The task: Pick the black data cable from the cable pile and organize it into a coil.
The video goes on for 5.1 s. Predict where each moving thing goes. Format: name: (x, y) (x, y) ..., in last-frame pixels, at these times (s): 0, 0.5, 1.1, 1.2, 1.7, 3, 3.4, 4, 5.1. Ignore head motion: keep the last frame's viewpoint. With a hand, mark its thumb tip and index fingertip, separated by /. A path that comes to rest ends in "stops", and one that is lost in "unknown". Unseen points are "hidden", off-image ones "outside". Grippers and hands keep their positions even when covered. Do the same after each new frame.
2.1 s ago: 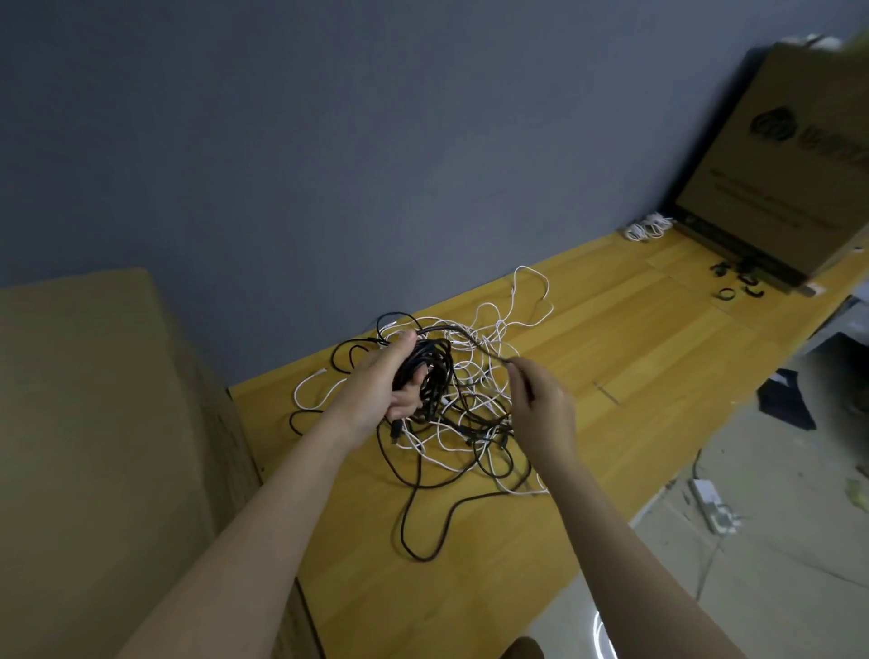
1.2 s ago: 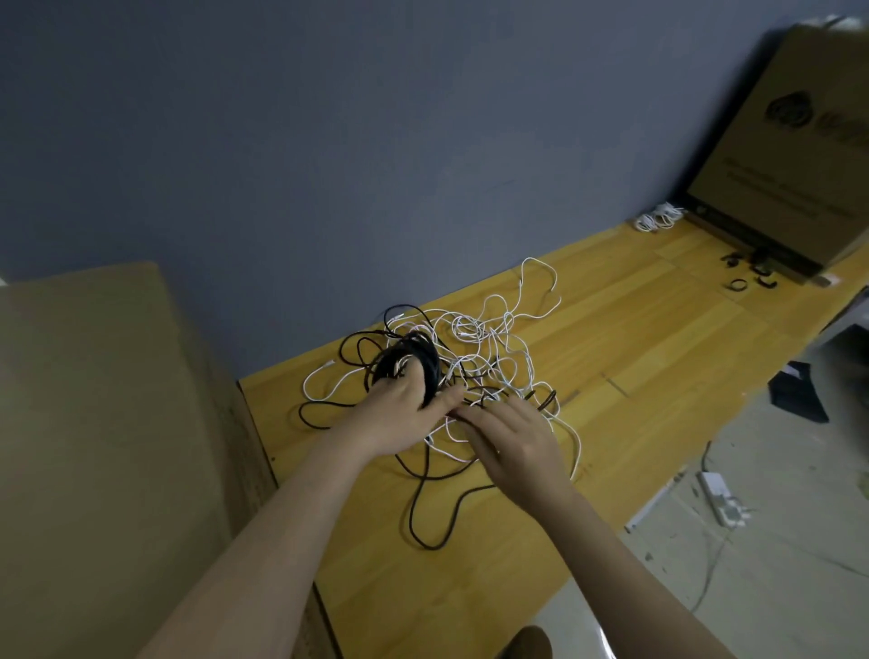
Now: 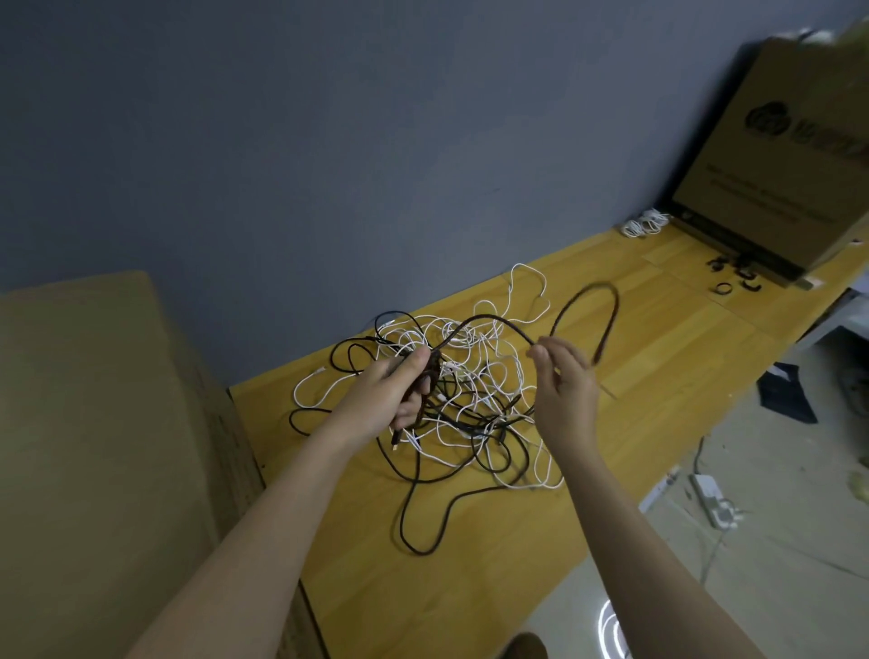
black data cable: (426, 374) (431, 374) (389, 358) (394, 365) (448, 417) (431, 384) (423, 384) (409, 370) (427, 362)
left hand: (427, 347)/(424, 393) (417, 336)/(426, 379) (432, 382)/(407, 366) (435, 397)/(408, 379) (484, 441)/(442, 437) (423, 329)/(420, 350) (428, 329)/(422, 356) (400, 322)/(397, 347) (408, 316)/(409, 345)
right hand: (538, 350)/(528, 349) (463, 390)/(468, 413) (442, 471)/(425, 455) (449, 464)/(432, 449) (486, 419)/(470, 409) (474, 383)/(451, 373) (464, 329)/(459, 297) (453, 353)/(445, 335) (424, 355)/(413, 354)

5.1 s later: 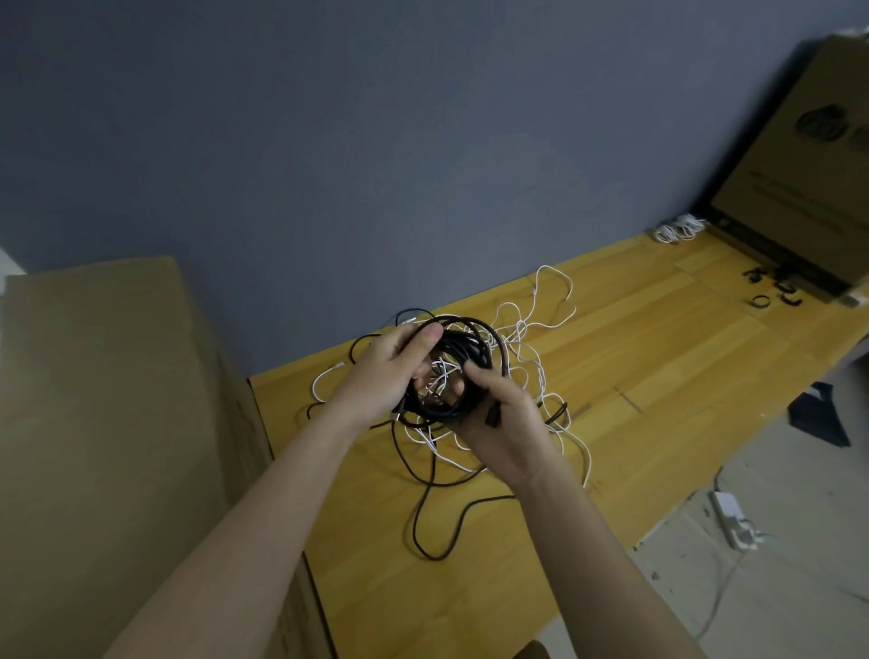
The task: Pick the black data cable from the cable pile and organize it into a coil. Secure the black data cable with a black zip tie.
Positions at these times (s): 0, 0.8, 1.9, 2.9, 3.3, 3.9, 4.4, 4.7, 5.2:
black data cable: (455, 370) (455, 357) (589, 408) (775, 345) (807, 323) (807, 289) (806, 295) (812, 294) (817, 299)
black cable tie strap: (760, 300) (760, 300) (760, 300) (760, 300) (760, 300) (760, 300) (765, 298) (772, 302) (783, 306)
left hand: (438, 321)/(436, 351) (452, 315)/(442, 340) (621, 350)/(591, 367) (768, 316)/(747, 322) (741, 291)/(734, 299) (757, 276)/(748, 281) (758, 297)/(757, 292) (755, 293)/(759, 296) (791, 317)/(768, 305)
right hand: (453, 363)/(441, 361) (451, 351)/(454, 321) (611, 378)/(596, 373) (790, 326)/(781, 326) (818, 308)/(812, 309) (811, 275)/(799, 270) (808, 283)/(797, 280) (813, 283)/(802, 280) (817, 286)/(807, 285)

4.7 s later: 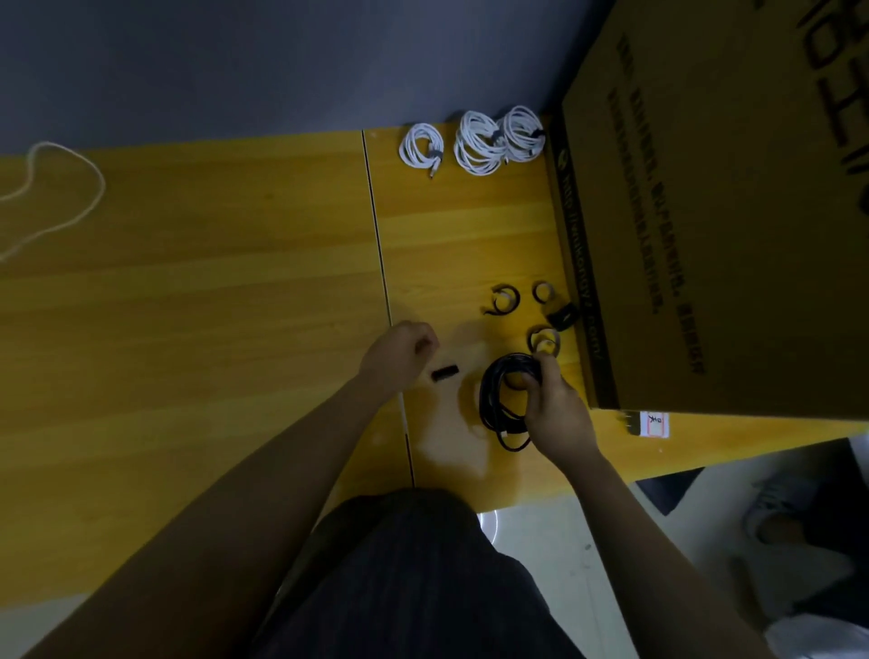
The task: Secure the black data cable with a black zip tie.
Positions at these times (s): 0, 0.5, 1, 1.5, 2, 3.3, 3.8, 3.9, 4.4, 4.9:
black data cable: (508, 397) (506, 410) (474, 402) (393, 394) (300, 380) (133, 366) (154, 392) (148, 386) (107, 386) (71, 393)
black cable tie strap: (445, 372) (456, 389) (436, 371) (356, 349) (250, 339) (132, 262) (56, 265) (51, 269) outside (14, 322)
left hand: (427, 343)/(435, 351) (460, 412)/(463, 369) (441, 377)/(441, 362) (374, 361)/(385, 335) (265, 309)/(270, 322) (182, 264)/(196, 300) (108, 248)/(114, 276) (108, 260)/(112, 286) (57, 319)/(90, 308) (61, 303)/(107, 324)
right hand: (526, 378)/(528, 358) (525, 388)/(524, 373) (489, 375)/(481, 361) (386, 352)/(372, 344) (298, 335)/(277, 319) (156, 308)/(109, 288) (163, 338)/(139, 329) (159, 331)/(139, 324) (132, 328)/(121, 293) (88, 348)/(13, 255)

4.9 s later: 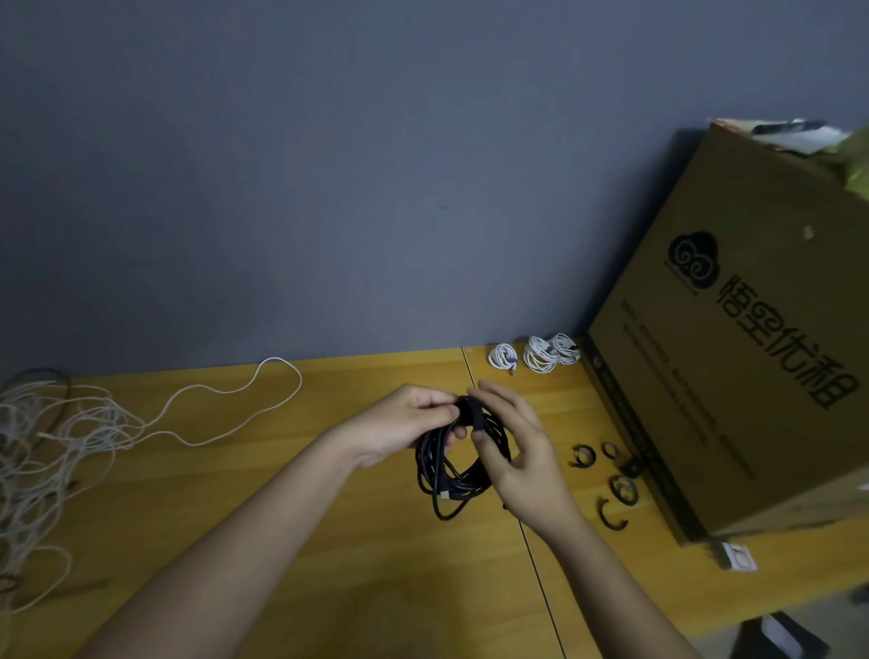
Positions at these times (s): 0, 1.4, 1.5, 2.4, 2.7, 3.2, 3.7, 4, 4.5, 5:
black data cable: (459, 455) (471, 436) (472, 437) (466, 437) (470, 437) (470, 434) (454, 430) (449, 432) (443, 431) (438, 437)
black cable tie strap: (470, 410) (493, 375) (494, 374) (494, 370) (498, 371) (497, 365) (483, 369) (477, 372) (469, 377) (457, 398)
left hand: (457, 411)/(477, 420) (485, 398)/(494, 368) (486, 401)/(493, 376) (476, 395)/(471, 402) (480, 393)/(487, 382) (484, 393)/(488, 393) (472, 381)/(470, 384) (466, 386)/(462, 379) (462, 375)/(447, 386) (452, 383)/(453, 383)
right hand: (476, 429)/(469, 385) (484, 376)/(482, 378) (485, 377)/(485, 382) (488, 366)/(491, 379) (495, 369)/(496, 378) (493, 357)/(494, 368) (483, 369)/(477, 371) (479, 373)/(475, 375) (472, 372)/(465, 375) (460, 393)/(454, 391)

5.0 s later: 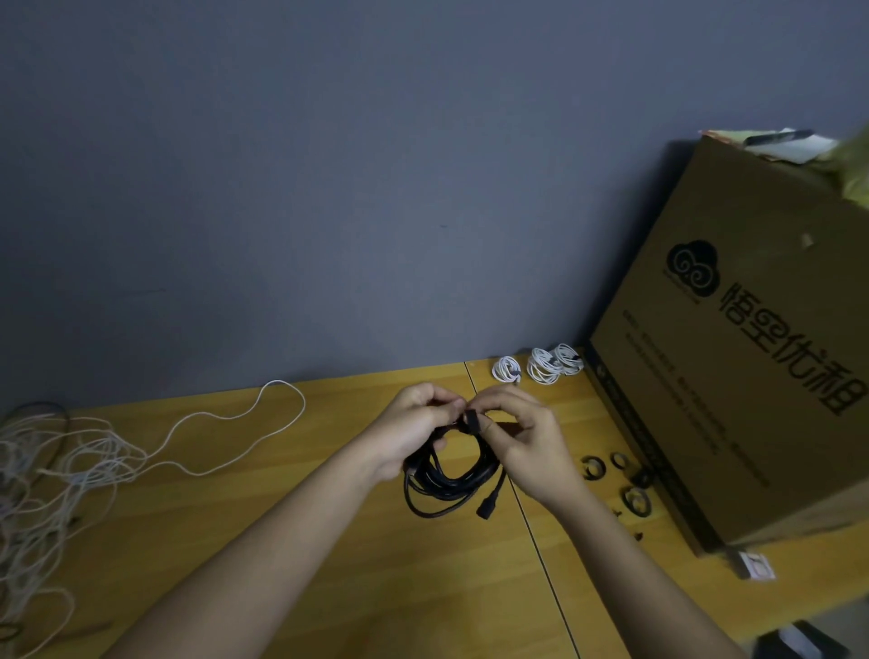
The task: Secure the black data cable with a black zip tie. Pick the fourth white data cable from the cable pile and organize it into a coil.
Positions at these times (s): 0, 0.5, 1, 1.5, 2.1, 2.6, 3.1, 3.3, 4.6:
black data cable: (452, 461) (456, 448) (463, 450) (527, 440) (571, 406) (582, 402) stops
black cable tie strap: (470, 420) (470, 408) (477, 408) (538, 397) (575, 384) (580, 384) hidden hidden hidden
left hand: (463, 404)/(464, 405) (466, 389)/(461, 390) (472, 381)/(476, 404) (540, 394)/(534, 395) (522, 378)/(516, 378) (508, 395)/(506, 397) (414, 418)/(409, 423) (270, 479)/(268, 481) outside
right hand: (472, 416)/(467, 414) (464, 422)/(479, 402) (482, 423)/(486, 403) (542, 409)/(542, 393) (591, 392)/(590, 392) (588, 404)/(612, 401) (488, 425)/(477, 414) (375, 455)/(363, 448) outside

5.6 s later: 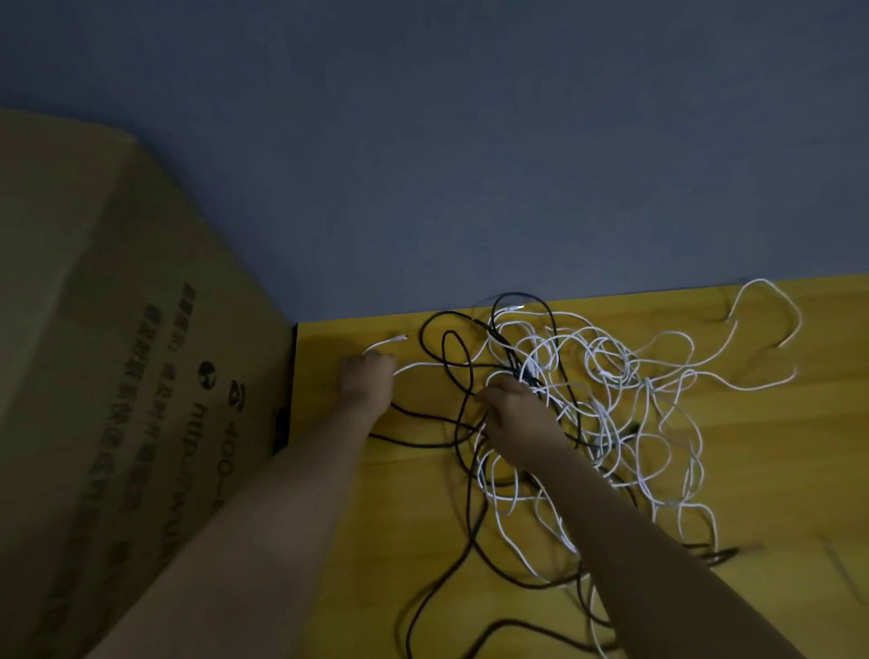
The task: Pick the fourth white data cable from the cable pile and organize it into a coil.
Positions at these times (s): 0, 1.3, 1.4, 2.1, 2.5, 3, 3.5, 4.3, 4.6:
white data cable: (401, 364) hidden hidden (353, 403) (368, 437) (380, 465) (390, 528) (389, 496) (439, 441)

